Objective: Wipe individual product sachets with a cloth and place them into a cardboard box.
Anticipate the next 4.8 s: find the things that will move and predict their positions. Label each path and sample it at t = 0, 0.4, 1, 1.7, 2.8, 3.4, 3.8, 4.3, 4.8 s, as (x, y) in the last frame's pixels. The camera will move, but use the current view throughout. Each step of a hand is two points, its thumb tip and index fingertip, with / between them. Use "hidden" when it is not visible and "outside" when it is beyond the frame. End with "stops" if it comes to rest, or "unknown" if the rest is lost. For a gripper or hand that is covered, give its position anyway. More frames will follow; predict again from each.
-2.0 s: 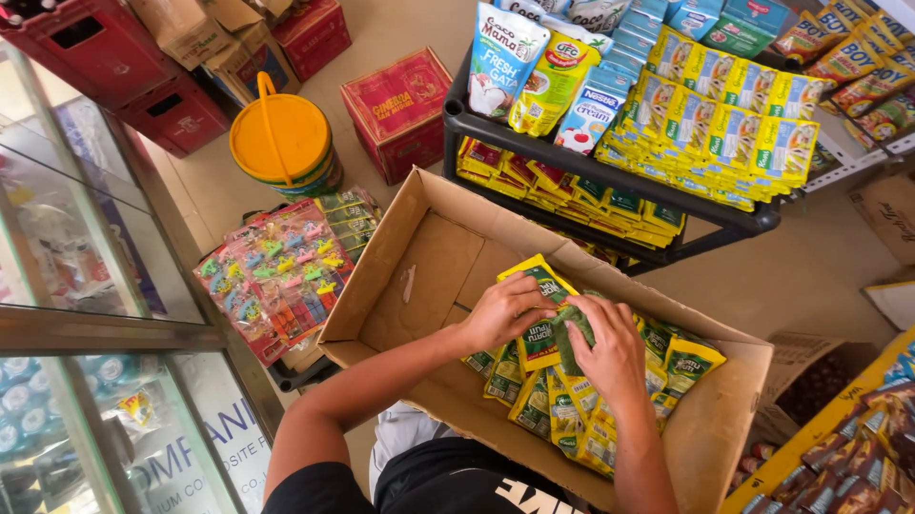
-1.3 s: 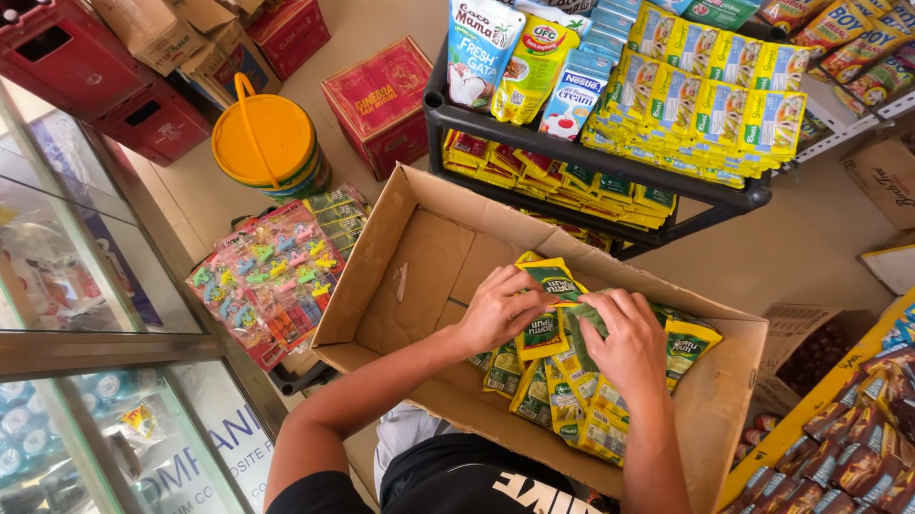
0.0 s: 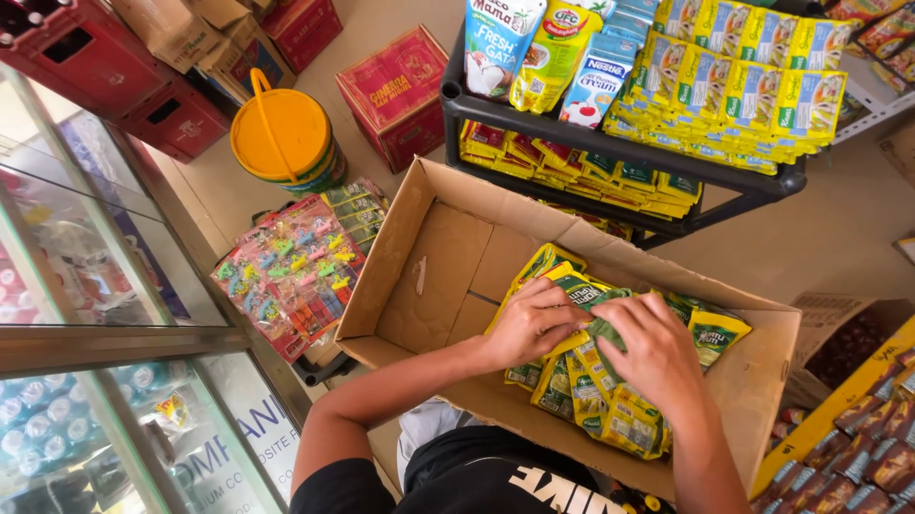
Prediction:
green cloth: (608, 337) (620, 332) (630, 329) (590, 333) (592, 332) (605, 330) (613, 340) (626, 355) (590, 331)
strip of green and yellow sachets: (575, 304) (575, 311) (587, 308) (561, 303) (556, 303) (566, 303) (565, 323) (564, 351) (564, 364)
left hand: (586, 320)/(587, 320) (558, 335)/(570, 294) (502, 422)/(508, 421) outside outside (765, 477)/(789, 467) (692, 420)/(737, 404) (594, 342)/(604, 310) (595, 329)/(588, 332)
right hand: (600, 331)/(594, 312) (615, 326)/(609, 307) (630, 317)/(621, 302) (586, 337)/(576, 321) (598, 346)/(590, 329) (599, 350)/(596, 330) (598, 335)/(600, 314) (622, 341)/(618, 324) (579, 340)/(595, 309)

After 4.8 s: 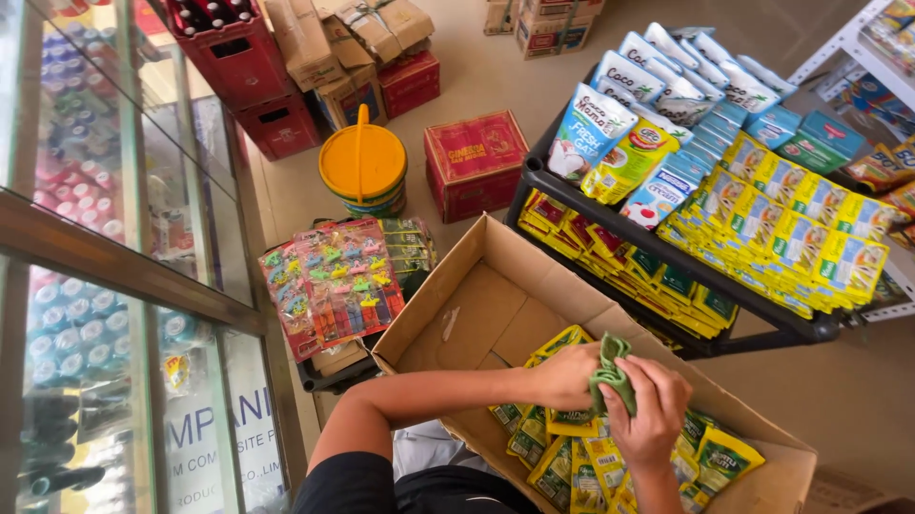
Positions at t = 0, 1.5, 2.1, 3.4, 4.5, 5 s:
green cloth: (612, 377) (641, 389) (626, 403) (606, 350) (584, 366) (590, 361)
strip of green and yellow sachets: (575, 407) (570, 399) (585, 391) (583, 345) (554, 350) (560, 353)
left hand: (613, 383)/(606, 383) (612, 395)/(613, 392) (582, 420)/(617, 388) (571, 322)/(577, 297) (532, 328)/(548, 304) (539, 330)/(552, 306)
right hand: (599, 382)/(622, 358) (650, 366)/(653, 379) (622, 368)/(639, 400) (616, 328)/(622, 317) (592, 344)/(594, 337) (595, 341)/(598, 335)

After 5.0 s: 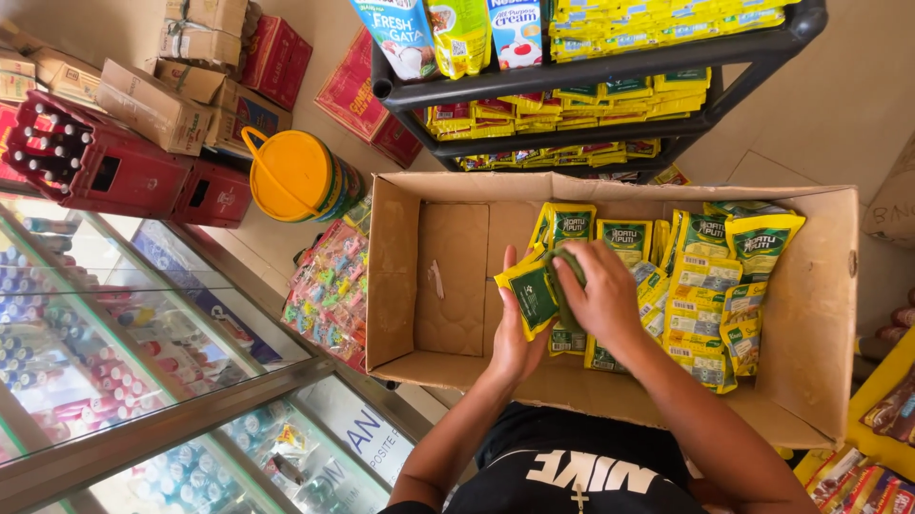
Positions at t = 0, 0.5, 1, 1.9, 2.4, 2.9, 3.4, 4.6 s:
green cloth: (568, 280) (573, 275) (603, 271) (572, 295) (567, 299) (562, 294) (631, 255) (664, 288)
strip of green and yellow sachets: (535, 293) (540, 293) (568, 294) (554, 295) (556, 292) (549, 280) (564, 286) (594, 249)
left hand: (498, 291)/(504, 252) (505, 289)/(515, 250) (536, 283)/(549, 246) (535, 274)/(550, 240) (540, 274)/(555, 241) (523, 268)/(544, 235) (500, 273)/(539, 240) (569, 289)/(558, 265)
right hand: (560, 258)/(560, 250) (563, 256)/(563, 249) (590, 255)/(592, 245) (554, 280)/(555, 259) (554, 280)/(555, 261) (558, 274)/(558, 262) (624, 239)/(636, 231) (657, 248)/(646, 234)

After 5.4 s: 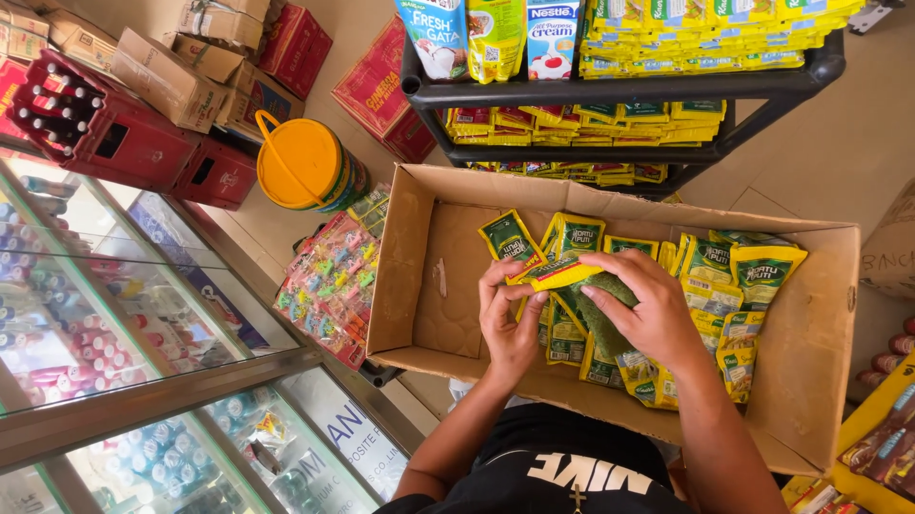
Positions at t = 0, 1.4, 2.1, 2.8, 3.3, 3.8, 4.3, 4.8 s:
green cloth: (605, 307) (614, 310) (578, 296) (579, 294) (568, 299) (584, 289) (597, 286) (590, 291)
left hand: (545, 290)/(542, 291) (565, 295)/(563, 283) (575, 305)/(574, 303) (574, 301)/(573, 306) (568, 297)/(573, 298) (576, 306)/(574, 311) stops
right hand: (590, 288)/(583, 249) (592, 288)/(589, 264) (567, 280)/(574, 262) (564, 273)/(577, 264) (550, 282)/(563, 274) (575, 266)/(582, 267) (586, 258)/(596, 258) (575, 271)/(586, 269)

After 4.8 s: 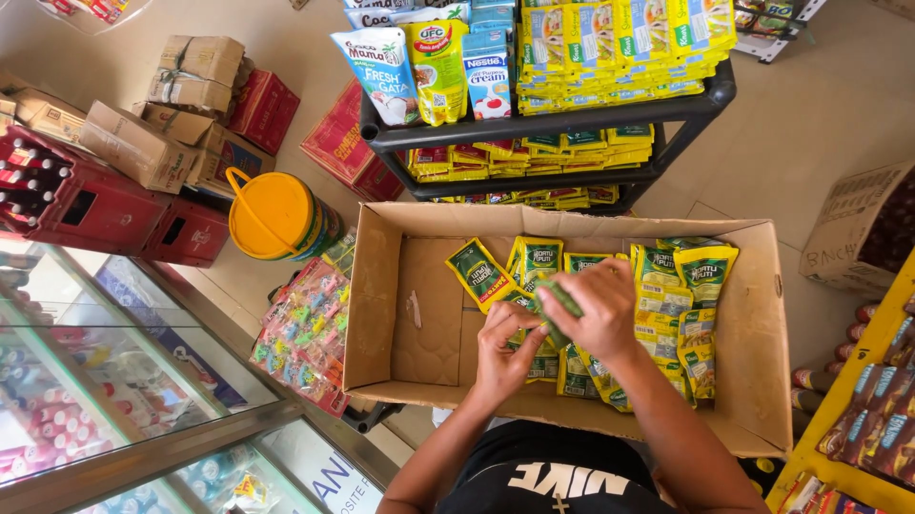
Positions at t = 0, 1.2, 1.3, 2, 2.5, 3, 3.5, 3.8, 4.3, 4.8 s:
green cloth: (558, 306) (560, 322) (554, 327) (609, 299) (655, 280) (562, 296) (538, 314) (528, 332) (547, 311) (518, 320)
strip of green and yellow sachets: (522, 304) (533, 320) (534, 326) (506, 318) (535, 305) (532, 318) (519, 322) (518, 314) (524, 329) (521, 346)
left hand: (547, 325)/(549, 327) (559, 361)/(553, 319) (552, 366)/(550, 317) (484, 294)/(494, 266) (502, 306)/(514, 280) (507, 324)/(500, 282) (503, 328)/(495, 292) (502, 328)/(498, 294) (502, 326)/(500, 295) (496, 333)/(538, 321)
right hand: (542, 288)/(552, 285) (544, 298)/(547, 292) (535, 307)/(537, 300) (605, 272)/(603, 261) (691, 241)/(678, 226) (559, 279)/(556, 265) (541, 299)/(537, 288) (515, 325)/(515, 309) (537, 295)/(536, 286) (514, 329)/(509, 310)

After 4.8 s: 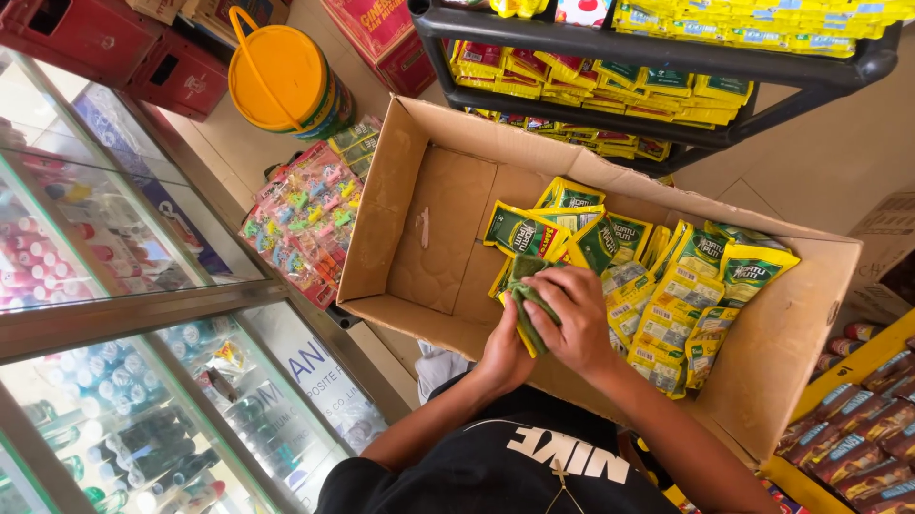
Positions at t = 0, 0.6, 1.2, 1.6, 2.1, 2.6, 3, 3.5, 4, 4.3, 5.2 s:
green cloth: (532, 293) (547, 296) (531, 291) (527, 309) (529, 307) (549, 294) (569, 276) (563, 280) (561, 287) (664, 366) (537, 293)
strip of green and yellow sachets: (523, 313) (532, 312) (520, 310) (524, 291) (519, 300) (526, 302) (533, 298) (529, 299) (530, 300) (528, 282) (518, 301)
left hand: (501, 294)/(547, 290) (507, 287)/(553, 277) (499, 295)/(538, 290) (496, 288)/(517, 255) (490, 286)/(513, 254) (490, 288)/(512, 256) (490, 285)/(514, 253) (487, 286)/(511, 256) (489, 285)/(516, 256) (493, 289)/(523, 261) (487, 278)/(512, 250)
right hand: (526, 302)/(524, 279) (539, 284)/(542, 273) (525, 295)/(523, 276) (511, 309)/(512, 287) (519, 297)/(523, 279) (540, 284)/(544, 271) (560, 263)/(573, 250) (557, 266)/(562, 254) (564, 286)/(561, 268) (576, 342)/(531, 297) (530, 281)/(534, 267)

